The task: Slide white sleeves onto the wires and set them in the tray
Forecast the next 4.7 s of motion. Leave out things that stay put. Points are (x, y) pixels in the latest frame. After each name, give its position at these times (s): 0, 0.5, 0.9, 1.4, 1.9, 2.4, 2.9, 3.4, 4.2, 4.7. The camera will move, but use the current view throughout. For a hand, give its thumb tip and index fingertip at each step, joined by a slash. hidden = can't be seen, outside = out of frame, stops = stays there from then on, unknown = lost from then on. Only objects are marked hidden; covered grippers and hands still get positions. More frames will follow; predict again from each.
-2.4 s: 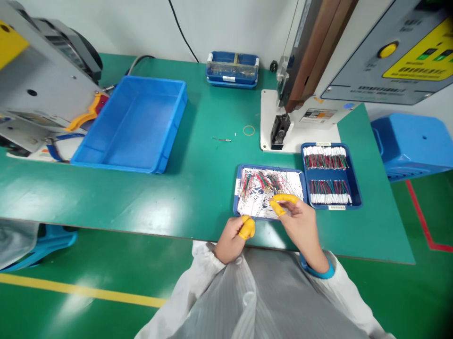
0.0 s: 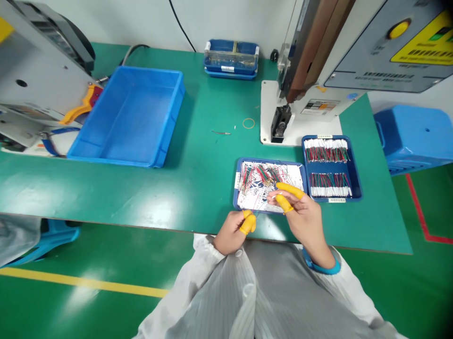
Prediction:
red, green and black wire set: (257, 210) (258, 211) (259, 212) (258, 215) (259, 216) (260, 217) (260, 217) (257, 212) (251, 217) (261, 221)
small white sleeves: (272, 196) (272, 197) (270, 200) (265, 208) (266, 211) (266, 212) (266, 213) (258, 210) (251, 215) (262, 220)
right hand: (279, 199)/(278, 193) (277, 199)/(275, 192) (276, 200)/(274, 191) (271, 201)/(272, 193) (271, 199)/(272, 192) (272, 200)/(273, 193) (271, 202)/(272, 196) (265, 212)/(265, 201) (256, 223)/(257, 219) (268, 223)/(267, 222)

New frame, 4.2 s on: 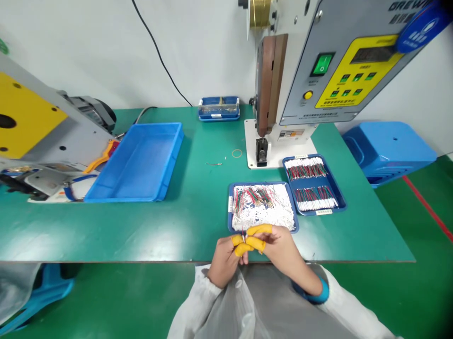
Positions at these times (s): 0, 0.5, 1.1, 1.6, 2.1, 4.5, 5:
red, green and black wire set: (243, 238) (253, 241) (256, 231) (258, 232) (257, 238) hidden hidden
small white sleeves: (243, 236) (254, 239) (256, 230) (258, 231) (257, 238) hidden hidden
left hand: (245, 243)/(246, 260) (250, 244)/(252, 259) (252, 239)/(256, 237) (250, 239)/(255, 240) (255, 242)/(255, 246) unknown
right hand: (247, 243)/(248, 239) (256, 241)/(257, 241) (259, 227)/(258, 228) (260, 230)/(256, 228) (256, 232)/(258, 236) unknown

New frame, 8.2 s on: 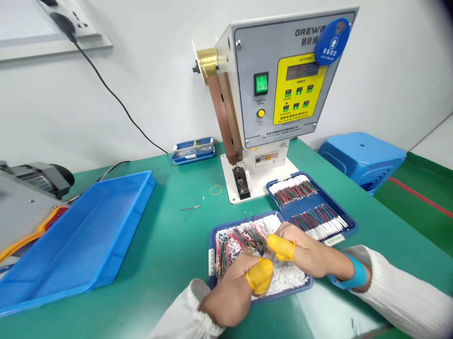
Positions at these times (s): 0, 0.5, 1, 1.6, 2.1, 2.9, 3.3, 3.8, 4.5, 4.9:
red, green and black wire set: (265, 254) (249, 244) (221, 224) (225, 221) (227, 219) (230, 222) (224, 219) (210, 208) (221, 220) (255, 244)
small white sleeves: hidden hidden hidden hidden hidden hidden hidden hidden (253, 252) (264, 223)
left hand: (269, 263)/(255, 294) (248, 252)/(236, 277) (225, 230)/(226, 251) (231, 235)/(230, 255) (234, 237)/(236, 258) (238, 238)/(242, 257) (228, 235)/(235, 248) (216, 228)/(223, 235) (232, 230)/(233, 257) (261, 260)/(254, 292)
right hand: (272, 243)/(289, 257) (285, 195)/(298, 214) (277, 263)/(277, 267) (271, 262)/(269, 267) (270, 276)/(256, 275) (271, 280)/(252, 275) (249, 303)/(234, 297) (247, 291)/(237, 294) (259, 261)/(251, 251) (264, 230)/(264, 215)

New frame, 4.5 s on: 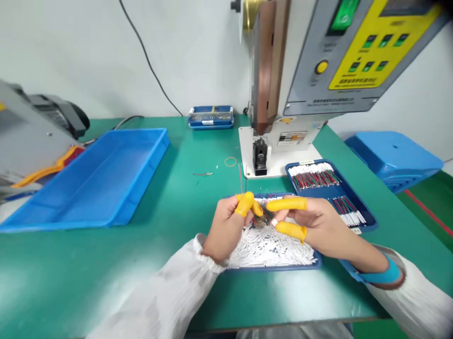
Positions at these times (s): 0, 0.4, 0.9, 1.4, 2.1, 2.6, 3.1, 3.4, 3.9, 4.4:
red, green and black wire set: (241, 186) (273, 216) (280, 226) (279, 225) (284, 229) (288, 228) (288, 231) (289, 226) stops
small white sleeves: (274, 222) (291, 197) (290, 197) (290, 198) (290, 202) (299, 215) (299, 217) (299, 208) (299, 202) (297, 201)
left hand: (252, 198)/(249, 223) (281, 231)/(266, 258) (289, 241)/(291, 265) (291, 241)/(295, 263) (287, 248)/(280, 268) (275, 252)/(278, 257) (282, 248)/(281, 258) (280, 247)/(279, 259) (281, 247)/(275, 260) (280, 249)/(275, 260)
right hand: (278, 232)/(273, 221) (290, 204)/(293, 189) (293, 200)/(294, 186) (291, 202)/(294, 188) (288, 211)/(293, 194) (290, 221)/(298, 207) (291, 225)/(298, 213) (295, 215)/(300, 203) (294, 209)/(298, 195) (296, 210)/(298, 196)

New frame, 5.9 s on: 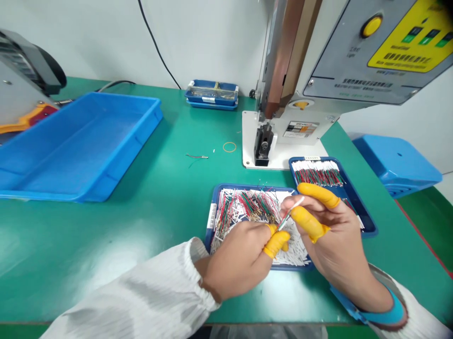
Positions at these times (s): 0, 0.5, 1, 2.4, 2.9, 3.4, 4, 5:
red, green and black wire set: (284, 222) (285, 221) (286, 225) (284, 229) (284, 229) (280, 220) (277, 226) (276, 216)
small white sleeves: (292, 210) (290, 213) (290, 219) (286, 227) (284, 228) (280, 223) (275, 228) (276, 217)
left hand: (266, 245)/(267, 256) (270, 244)/(267, 257) (270, 246)/(269, 257) (275, 247)/(270, 257) (271, 247)/(269, 257) (268, 243)/(267, 257) (277, 239)/(266, 258) (259, 225)/(263, 239)
right hand: (290, 216)/(300, 198) (295, 212)/(304, 195) (292, 218)/(302, 199) (291, 222)/(299, 206) (290, 223)/(298, 205) (287, 217)/(285, 207) (277, 229)/(277, 225) (280, 220)/(276, 214)

